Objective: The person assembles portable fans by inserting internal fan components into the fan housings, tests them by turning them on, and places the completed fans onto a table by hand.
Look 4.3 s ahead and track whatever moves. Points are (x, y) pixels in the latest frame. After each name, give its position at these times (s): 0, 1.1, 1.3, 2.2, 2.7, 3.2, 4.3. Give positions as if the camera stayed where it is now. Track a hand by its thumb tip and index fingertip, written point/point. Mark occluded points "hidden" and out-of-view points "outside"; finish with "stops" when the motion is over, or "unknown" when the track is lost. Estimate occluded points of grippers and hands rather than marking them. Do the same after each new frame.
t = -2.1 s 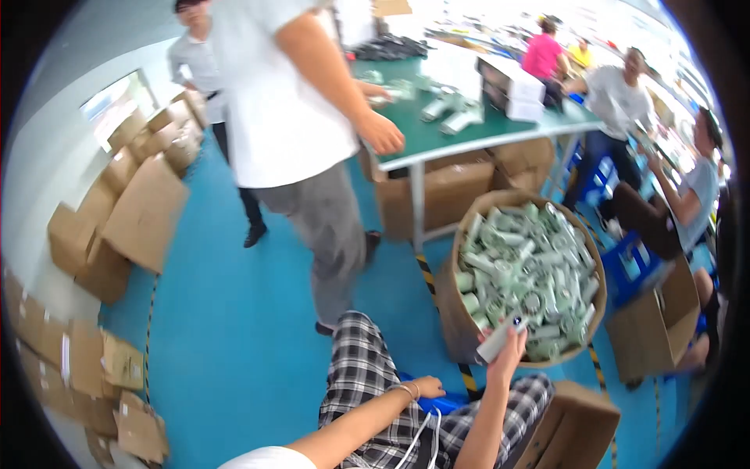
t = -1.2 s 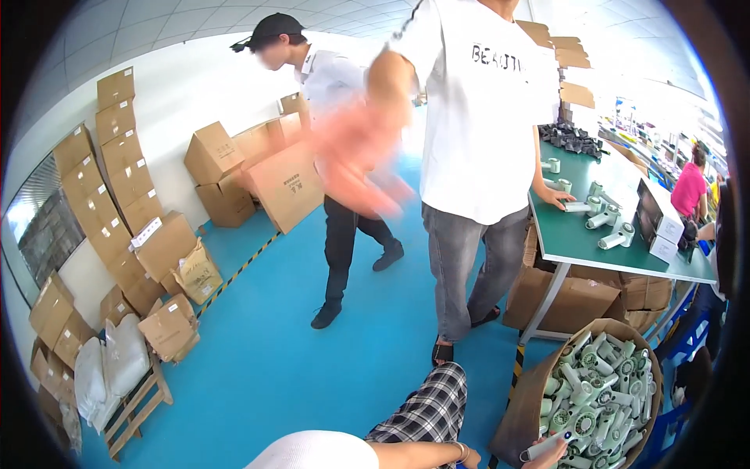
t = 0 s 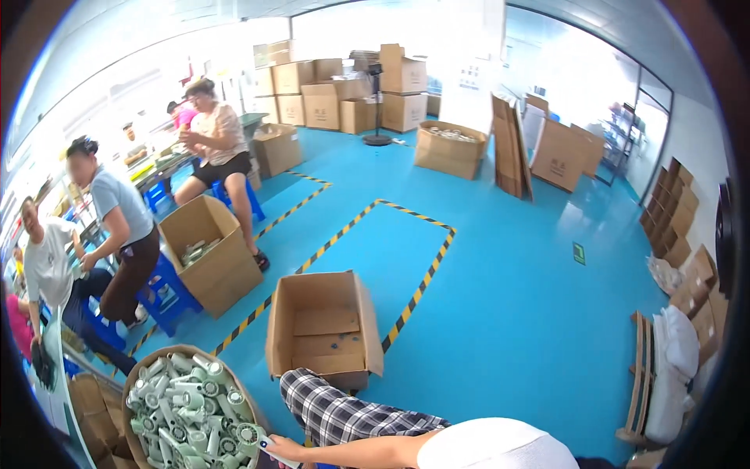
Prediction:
mint-green handheld fan: (266, 444) (266, 453) (271, 460) outside outside outside outside
left hand: (340, 441)/(344, 449) (289, 466)/(300, 468) outside outside outside outside outside
right hand: (262, 446)/(262, 445) (263, 456)/(262, 455) (267, 463)/(265, 458) outside outside outside outside

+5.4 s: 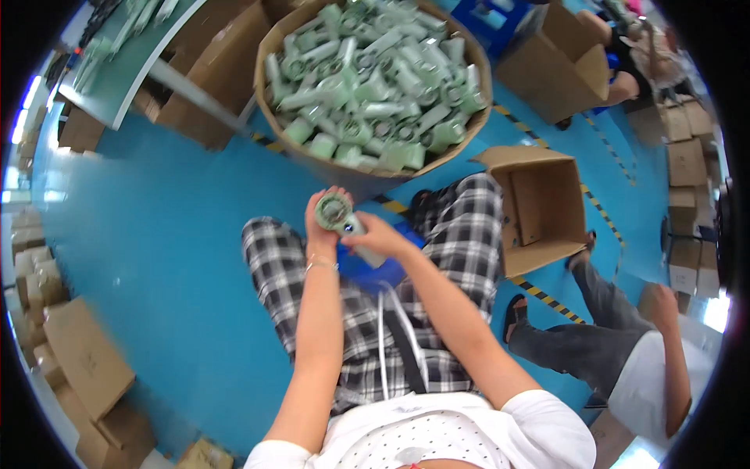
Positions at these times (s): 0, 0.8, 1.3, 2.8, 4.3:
mint-green handheld fan: (350, 230) (341, 214) (368, 201) (332, 179) (123, 86)
left hand: (319, 194)/(331, 189) (310, 196)/(332, 194) (359, 202)/(366, 196) (327, 193)/(323, 198) (126, 88)/(137, 86)
right hand: (343, 242)/(344, 230) (337, 221)/(337, 211) (361, 206)/(359, 203) (361, 195)/(354, 190) (350, 210)/(346, 203)

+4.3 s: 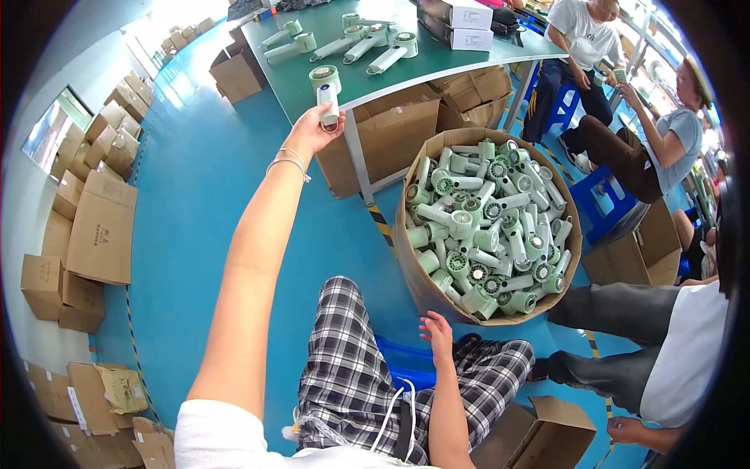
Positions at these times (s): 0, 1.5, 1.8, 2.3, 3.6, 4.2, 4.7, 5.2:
mint-green handheld fan: (327, 96) (323, 76) (329, 79) (327, 80) (333, 85) (383, 167) (436, 304) (433, 305)
left hand: (330, 102)/(337, 106) (335, 100)/(312, 88) (344, 105)/(320, 89) (343, 109)/(327, 82) (336, 106)/(319, 95) (390, 210)/(376, 194) (436, 336)/(425, 315) (429, 338)/(426, 323)
right hand: (428, 320)/(428, 312) (416, 339)/(421, 331) (417, 344)/(422, 336) (414, 351)/(419, 345) (418, 343)/(422, 338) (425, 315)/(423, 309) (432, 310)/(423, 308) (429, 309)/(426, 302)

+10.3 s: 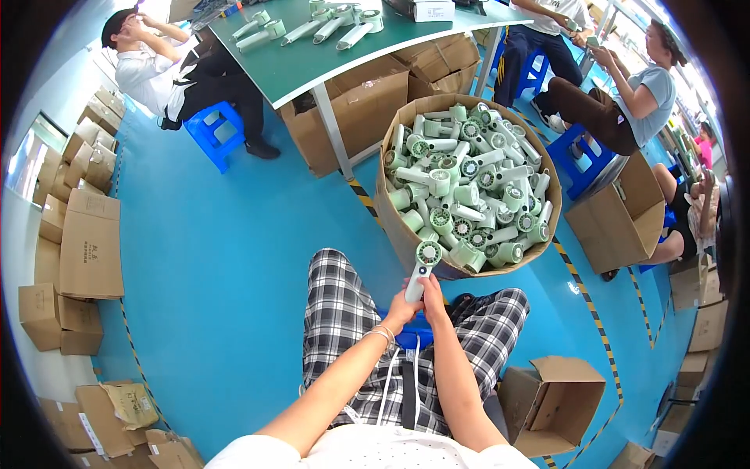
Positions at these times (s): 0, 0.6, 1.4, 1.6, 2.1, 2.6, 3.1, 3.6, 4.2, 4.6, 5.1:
mint-green handheld fan: (422, 270) (423, 269) (422, 270) (422, 270) (422, 269) (422, 270) (421, 271) (415, 253) (277, 93) stops
left hand: (426, 302)/(420, 296) (425, 302)/(422, 294) (425, 303)/(422, 295) (424, 303)/(422, 295) (424, 303)/(422, 295) (424, 304)/(422, 295) (426, 301)/(421, 297) (416, 287)/(411, 278) (289, 121)/(282, 123) (288, 120)/(281, 121) (291, 124)/(283, 126)
right hand: (419, 278)/(416, 273) (421, 278)/(417, 271) (420, 277)/(416, 271) (420, 277)/(416, 271) (420, 278)/(416, 271) (420, 278)/(416, 271) (420, 277)/(417, 272) (432, 269)/(418, 266) (431, 268)/(418, 267) (426, 271)/(418, 268) (417, 277)/(415, 269)

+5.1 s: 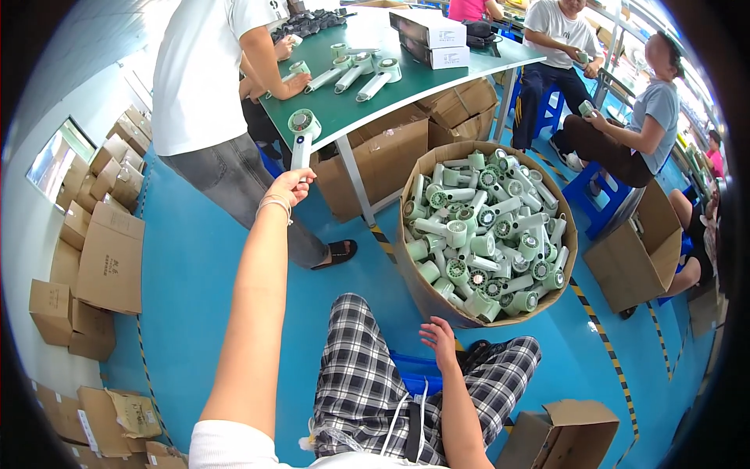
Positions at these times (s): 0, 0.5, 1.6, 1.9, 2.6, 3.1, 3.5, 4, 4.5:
mint-green handheld fan: (302, 140) (303, 141) (264, 161) (266, 138) (299, 131) (298, 124) (298, 124) hidden hidden
left hand: (315, 175)/(307, 177) (319, 178)/(311, 178) (277, 184)/(272, 185) (278, 167)/(273, 169) (310, 152)/(304, 157) (299, 145)/(299, 149) (326, 198)/(326, 197) (410, 370)/(410, 357) (417, 358)/(418, 348)

